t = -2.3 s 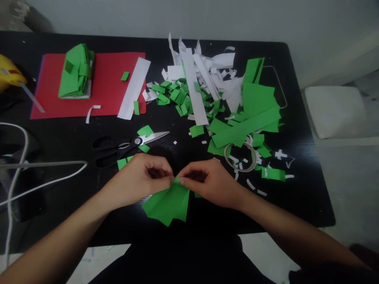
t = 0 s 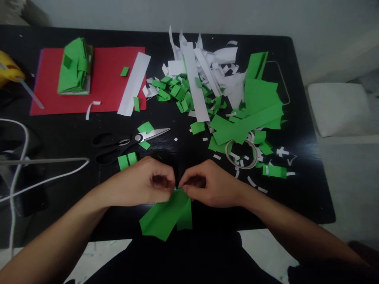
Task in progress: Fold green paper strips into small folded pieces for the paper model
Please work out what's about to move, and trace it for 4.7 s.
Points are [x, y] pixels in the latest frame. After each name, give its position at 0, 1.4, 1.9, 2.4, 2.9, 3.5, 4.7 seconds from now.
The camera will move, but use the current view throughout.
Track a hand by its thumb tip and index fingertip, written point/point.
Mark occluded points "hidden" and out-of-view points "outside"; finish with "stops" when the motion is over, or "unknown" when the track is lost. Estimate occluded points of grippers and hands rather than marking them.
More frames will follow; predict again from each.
folded green paper strips: [169, 213] [179, 193] [185, 175] [187, 179] [180, 185] [178, 150] [176, 151]
left hand: [165, 194]/[167, 197] [174, 159]/[176, 166] [180, 163]/[180, 167] [180, 166]/[181, 170] [178, 165]/[177, 170] [173, 154]/[169, 139] [181, 169]/[178, 177]
right hand: [184, 189]/[179, 193] [182, 170]/[183, 171] [183, 164]/[185, 162] [183, 167]/[184, 167] [179, 174]/[182, 171] [185, 159]/[192, 150] [182, 163]/[187, 154]

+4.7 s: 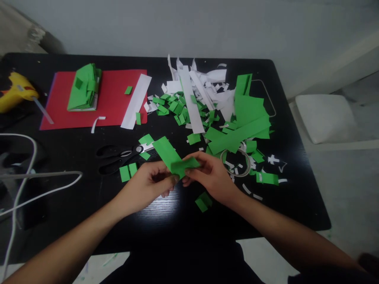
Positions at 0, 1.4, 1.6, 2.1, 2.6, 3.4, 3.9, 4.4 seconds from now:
folded green paper strips: [175, 161] [178, 159] [177, 162] [179, 162] [178, 160] [175, 152] [176, 154] [173, 152]
left hand: [179, 178]/[177, 185] [166, 164]/[171, 148] [167, 166]/[172, 148] [165, 167]/[170, 157] [162, 169]/[169, 168] [158, 160]/[163, 160] [156, 162]/[166, 162] [153, 159]/[160, 159]
right hand: [180, 172]/[184, 163] [186, 165]/[187, 166] [187, 166]/[188, 167] [188, 162]/[190, 163] [188, 162]/[188, 159] [190, 167]/[195, 168] [191, 166]/[191, 166] [196, 166]/[181, 166]

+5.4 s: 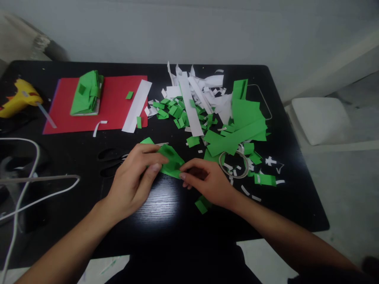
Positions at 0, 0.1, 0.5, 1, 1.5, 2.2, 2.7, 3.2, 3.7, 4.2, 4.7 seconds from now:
folded green paper strips: [171, 160] [168, 159] [179, 154] [176, 164] [166, 164] [175, 167] [177, 172] [178, 187] [175, 189] [176, 184] [184, 185]
left hand: [158, 167]/[168, 161] [157, 164]/[157, 146] [151, 151]/[149, 137] [177, 177]/[166, 175] [174, 170]/[170, 167] [173, 169]/[172, 155] [163, 163]/[160, 135] [171, 178]/[172, 180] [171, 178]/[174, 179] [173, 174]/[176, 171] [173, 181]/[184, 170]
right hand: [177, 178]/[179, 174] [178, 177]/[180, 172] [187, 166]/[190, 165] [186, 168]/[186, 172] [185, 169]/[184, 167] [187, 176]/[190, 161] [186, 177]/[185, 165] [180, 197]/[184, 182] [185, 187]/[180, 185] [182, 182]/[180, 179] [184, 178]/[187, 163]

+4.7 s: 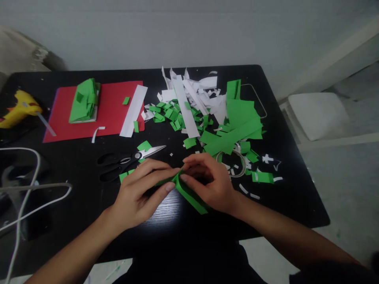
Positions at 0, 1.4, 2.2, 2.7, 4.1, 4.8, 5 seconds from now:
folded green paper strips: [181, 186] [174, 176] [169, 165] [167, 168] [166, 166] [164, 177] [164, 177]
left hand: [170, 183]/[180, 171] [175, 186]/[175, 181] [168, 174]/[173, 171] [170, 179]/[176, 176] [157, 173]/[165, 170] [162, 183]/[173, 178] [162, 185]/[174, 179]
right hand: [181, 180]/[183, 165] [180, 170]/[186, 167] [177, 176]/[183, 167] [177, 172]/[179, 168] [179, 168]/[182, 167] [173, 182]/[173, 177] [174, 183]/[171, 178]

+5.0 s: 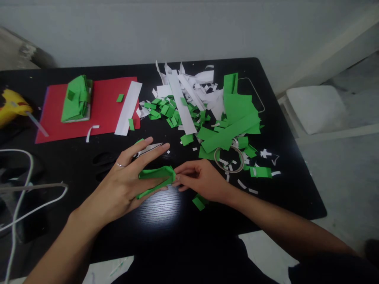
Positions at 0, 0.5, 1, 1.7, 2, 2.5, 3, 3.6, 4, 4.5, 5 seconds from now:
folded green paper strips: [161, 175] [158, 177] [156, 181] [175, 158] [171, 160] [171, 162] [175, 159] [175, 159] [177, 159] [177, 158] [178, 156]
left hand: [159, 183]/[171, 176] [162, 187]/[172, 185] [162, 183]/[163, 175] [165, 178]/[168, 176] [165, 176]/[164, 172] [164, 179]/[170, 177] [166, 180]/[171, 176] [164, 181]/[173, 176] [165, 180]/[172, 175] [167, 179]/[172, 174] [163, 180]/[173, 174]
right hand: [171, 181]/[169, 175] [174, 183]/[170, 173] [174, 184]/[172, 182] [176, 177]/[175, 173] [176, 175]/[175, 174] [174, 179]/[174, 172] [175, 177]/[173, 173] [174, 178]/[174, 175] [175, 178]/[173, 173] [176, 177]/[172, 172] [178, 173]/[172, 174]

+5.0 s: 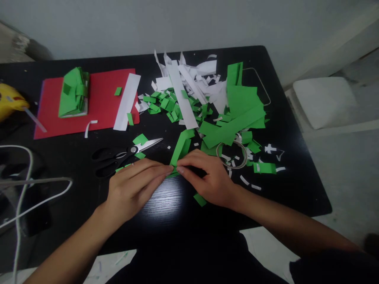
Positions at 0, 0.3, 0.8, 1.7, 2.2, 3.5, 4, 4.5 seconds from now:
folded green paper strips: [179, 151] [178, 152] [175, 156] [173, 155] [172, 155] [173, 153] [172, 155] [173, 170]
left hand: [163, 176]/[173, 170] [167, 175]/[174, 170] [168, 175]/[171, 172] [170, 174]/[170, 171] [170, 174]/[170, 171] [170, 174]/[172, 173] [170, 174]/[170, 163] [169, 178]/[171, 176]
right hand: [179, 169]/[172, 170] [176, 172]/[173, 169] [175, 173]/[173, 172] [177, 171]/[175, 171] [177, 170]/[177, 169] [178, 171]/[177, 170] [177, 171]/[181, 157] [179, 175]/[178, 159]

